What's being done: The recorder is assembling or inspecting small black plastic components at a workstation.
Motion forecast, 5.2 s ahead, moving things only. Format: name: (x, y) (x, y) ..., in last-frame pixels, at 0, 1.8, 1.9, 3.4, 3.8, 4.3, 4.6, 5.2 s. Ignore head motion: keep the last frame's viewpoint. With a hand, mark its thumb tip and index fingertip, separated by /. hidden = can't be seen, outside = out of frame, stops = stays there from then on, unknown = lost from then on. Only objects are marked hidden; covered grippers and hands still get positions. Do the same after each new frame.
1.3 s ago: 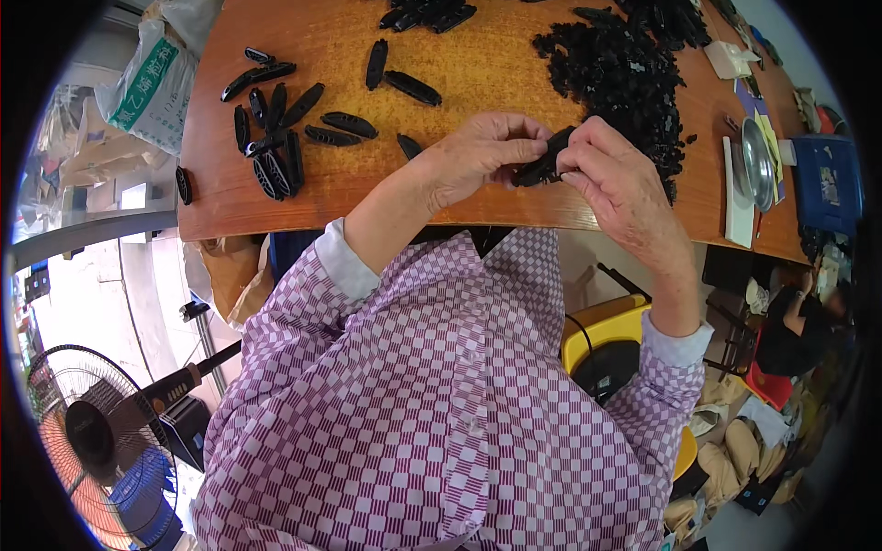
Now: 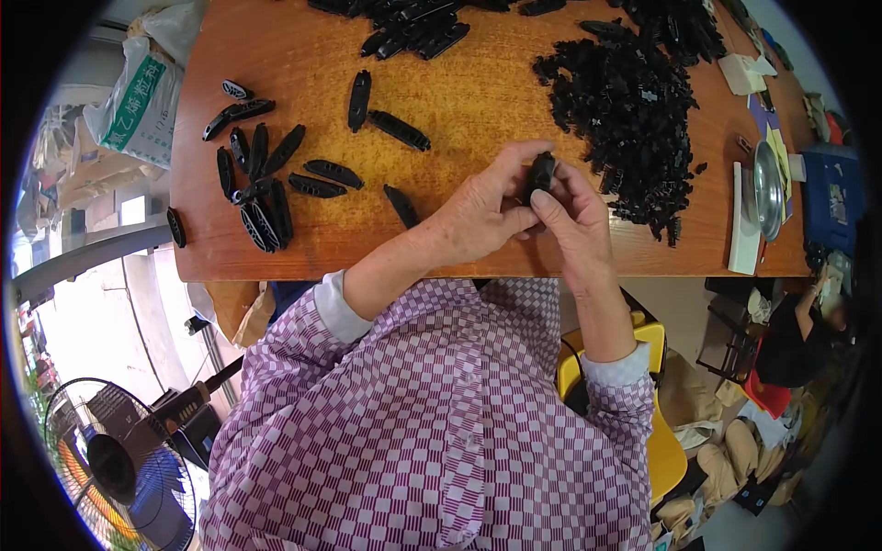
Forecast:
black plastic hair clip: (540, 176) (389, 225) stops
black plastic hair clip: hidden (538, 171) (539, 173) (532, 150) (395, 172) (384, 138) stops
black plastic hair clip: hidden hidden hidden hidden hidden hidden (468, 33) (553, 182)
small black plastic insert: hidden hidden hidden hidden hidden (604, 99) (609, 132) (581, 181)
left hand: (537, 210)/(549, 145) (548, 214)/(535, 161) (548, 219)/(537, 163) (523, 182)/(543, 126) (409, 179)/(417, 161) (432, 39)/(438, 26) (456, 49)/(455, 36) (541, 157)/(547, 145)
right hand: (537, 197)/(533, 160) (584, 189)/(584, 179) (580, 192)/(581, 182) (555, 157)/(560, 131) (575, 115)/(583, 108) (603, 103)/(602, 103) (617, 134)/(615, 132) (595, 189)/(596, 186)

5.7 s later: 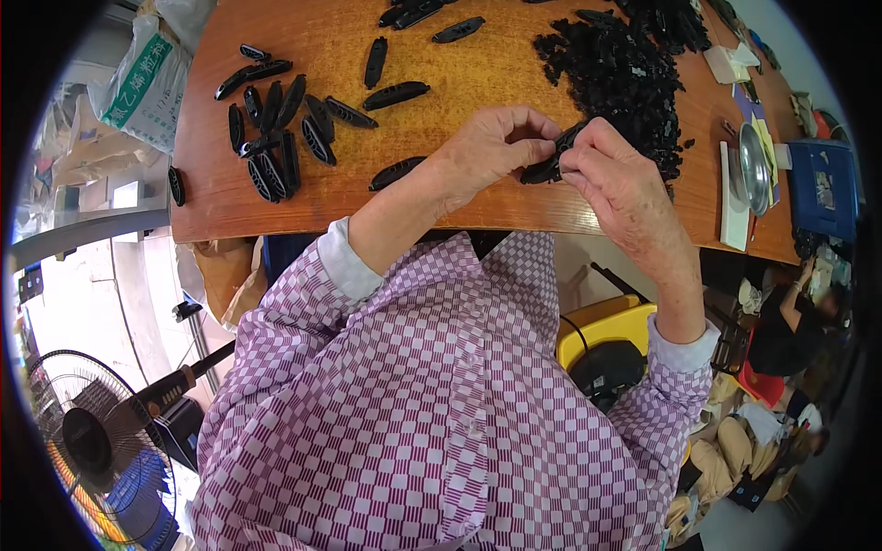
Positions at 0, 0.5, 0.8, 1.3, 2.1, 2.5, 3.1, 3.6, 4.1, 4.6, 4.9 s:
black plastic hair clip: (554, 154) (545, 169) (553, 139) (562, 118) hidden hidden (358, 70) stops
black plastic hair clip: (458, 29) (458, 29) (458, 29) (458, 29) (458, 29) (426, 20) (538, 118) (539, 126) (539, 133) (530, 125) (471, 83)
small black plastic insert: hidden hidden hidden hidden (563, 73) (590, 103) (553, 133) hidden hidden hidden hidden
left hand: (554, 145)/(558, 139) (547, 170)/(551, 153) (544, 174)/(545, 136) (548, 149)/(570, 105) (404, 73)/(398, 62) (413, 26)/(409, 15) (539, 149)/(519, 111) (540, 157)/(531, 105) (535, 163)/(537, 110) (523, 150)/(541, 100) (473, 100)/(479, 79)
right hand: (573, 178)/(574, 166) (565, 177)/(563, 161) (557, 156)/(567, 122) (559, 131)/(565, 111) (565, 79)/(567, 69) (598, 109)/(595, 95) (560, 137)/(562, 134) (554, 139)/(555, 140) (550, 140)/(554, 121) (525, 132)/(524, 114) (545, 97)/(549, 86)

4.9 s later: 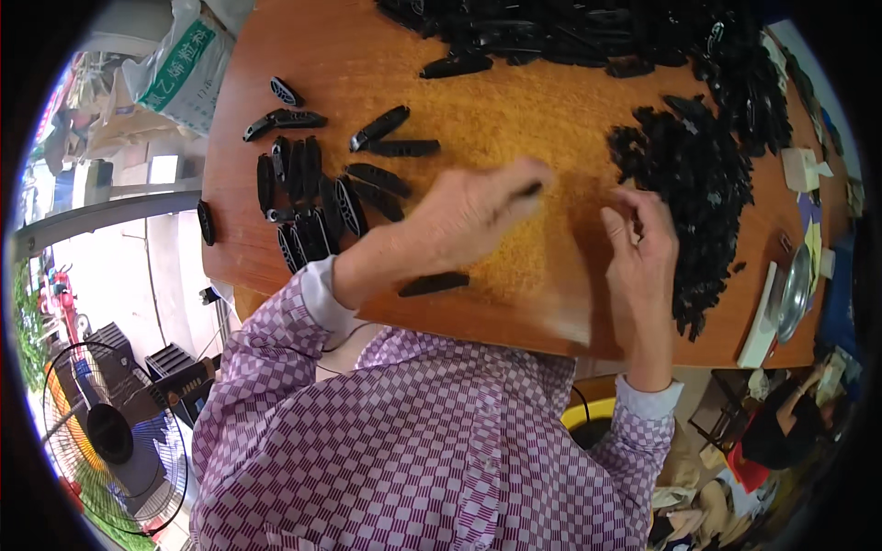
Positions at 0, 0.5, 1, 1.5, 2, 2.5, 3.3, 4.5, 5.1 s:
black plastic hair clip: (528, 189) (497, 202) (458, 221) (481, 278) (486, 280) (412, 230) (528, 304) hidden hidden
black plastic hair clip: (456, 65) (462, 58) (512, 168) (519, 269) (527, 268) (452, 198) (568, 292) (520, 251) hidden
small black plastic insert: hidden hidden hidden (603, 96) (599, 206) (599, 216) (590, 293) hidden hidden
left hand: (525, 206)/(538, 181) (446, 63)/(449, 45) (490, 156)/(505, 144) (519, 270)/(521, 244) (521, 262)/(534, 254) (449, 201)/(464, 187) (558, 285)/(577, 267) (530, 283)/(545, 207) (343, 195)/(344, 167)
right hand: (605, 211)/(613, 197) (622, 164)/(633, 166) (633, 152)/(640, 152) (609, 113)/(619, 102) (616, 215)/(623, 206) (601, 220)/(603, 206) (600, 297)/(595, 297) (539, 259)/(543, 227) (390, 203)/(341, 132)

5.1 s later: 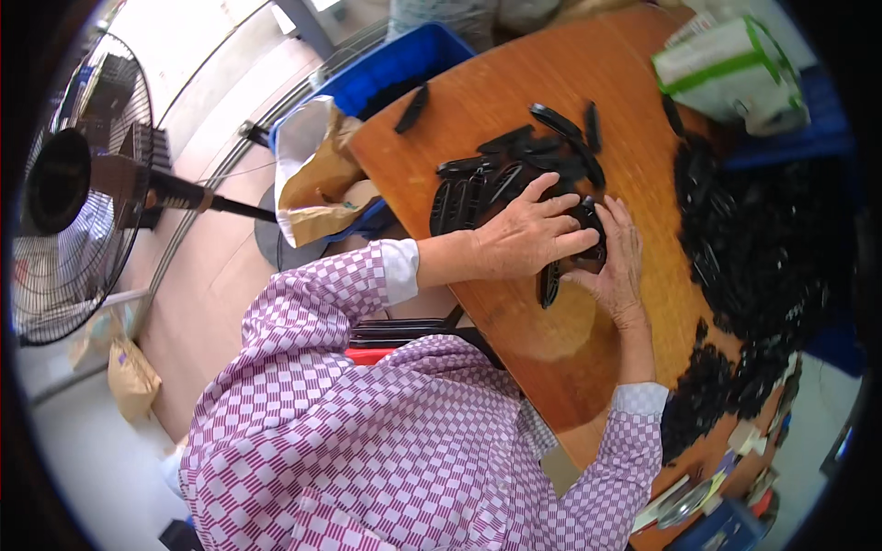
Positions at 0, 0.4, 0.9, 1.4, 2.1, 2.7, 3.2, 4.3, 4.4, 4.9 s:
black plastic hair clip: (549, 282) (473, 182) hidden hidden hidden hidden hidden hidden hidden hidden
left hand: (563, 245)/(592, 237) (467, 108)/(468, 85) (600, 158)/(603, 135) (510, 62)/(519, 48) (655, 111)/(655, 90) (689, 135)/(687, 117) (694, 177)/(697, 161) (657, 325)/(673, 326) (659, 335)/(672, 338) (662, 320)/(678, 321)
right hand: (564, 271)/(600, 205) (494, 184)/(516, 135) (606, 203)/(619, 190) (704, 281)/(718, 276) (778, 375)/(777, 392) (784, 339)/(787, 342) (778, 312)/(784, 309) (723, 298)/(746, 292) (720, 336)/(731, 339) (646, 344)/(662, 347)

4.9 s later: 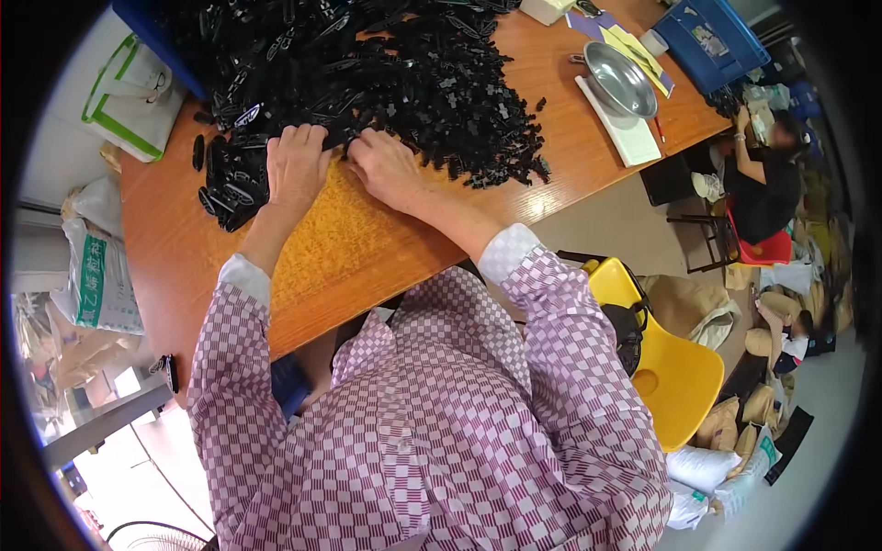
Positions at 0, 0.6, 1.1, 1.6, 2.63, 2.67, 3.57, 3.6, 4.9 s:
black plastic hair clip: hidden (307, 212) (332, 215) (337, 222) (341, 223) (342, 223) (366, 196) (366, 193) (340, 186)
small black plastic insert: hidden (366, 152) (376, 160) (355, 190) (348, 219) (349, 219) hidden hidden hidden
left hand: (326, 154)/(325, 136) (306, 218)/(306, 208) (323, 225)/(327, 211) (329, 231)/(337, 214) (340, 233)/(344, 214) (342, 232)/(346, 214) (377, 218)/(359, 171) (375, 214)/(359, 168) (366, 178)/(343, 161)
right hand: (355, 169)/(357, 149) (368, 159)/(362, 146) (376, 148)/(371, 146) (360, 189)/(357, 184) (353, 218)/(353, 218) (354, 217)/(354, 217) (369, 207)/(364, 186) (371, 200)/(364, 180) (369, 145)/(370, 142)

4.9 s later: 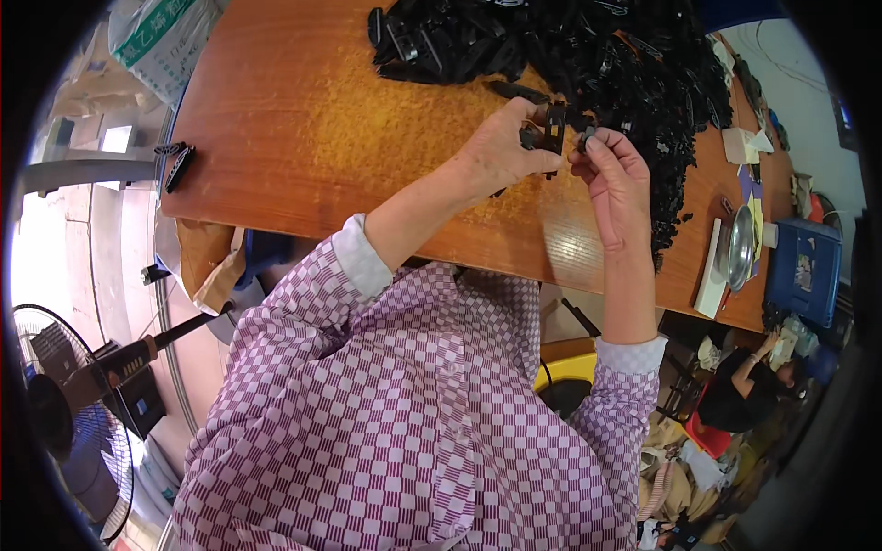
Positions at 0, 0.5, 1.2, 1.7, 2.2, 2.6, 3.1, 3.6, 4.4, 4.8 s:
black plastic hair clip: (528, 139) (529, 151) (523, 168) (526, 168) (512, 180) (499, 192) (481, 208) (480, 227) (497, 237) (500, 238)
black plastic hair clip: (554, 135) (551, 140) (550, 152) (555, 158) (537, 172) (521, 184) (497, 203) (493, 223) hidden hidden
black plastic hair clip: (515, 91) (515, 91) (515, 91) (515, 91) (529, 96) (538, 100) (542, 166) (532, 171) (543, 164) (548, 161)
small black plastic insert: hidden hidden hidden hidden hidden (608, 121) (601, 171) (550, 173) hidden hidden
left hand: (562, 159)/(547, 121) (547, 169)/(537, 117) (543, 186)/(545, 128) (543, 182)/(564, 136) (516, 106)/(529, 90) (515, 111)/(522, 91) (548, 164)/(540, 159) (541, 177)/(527, 164) (547, 197)/(539, 162) (539, 192)/(544, 138)
right hand: (592, 140)/(591, 136) (560, 154)/(562, 149) (543, 161)/(546, 142) (545, 168)/(546, 148) (567, 128)/(561, 114) (616, 121)/(615, 108) (615, 178)/(608, 161) (561, 178)/(554, 177) (555, 176)/(554, 169) (543, 170)/(535, 160)

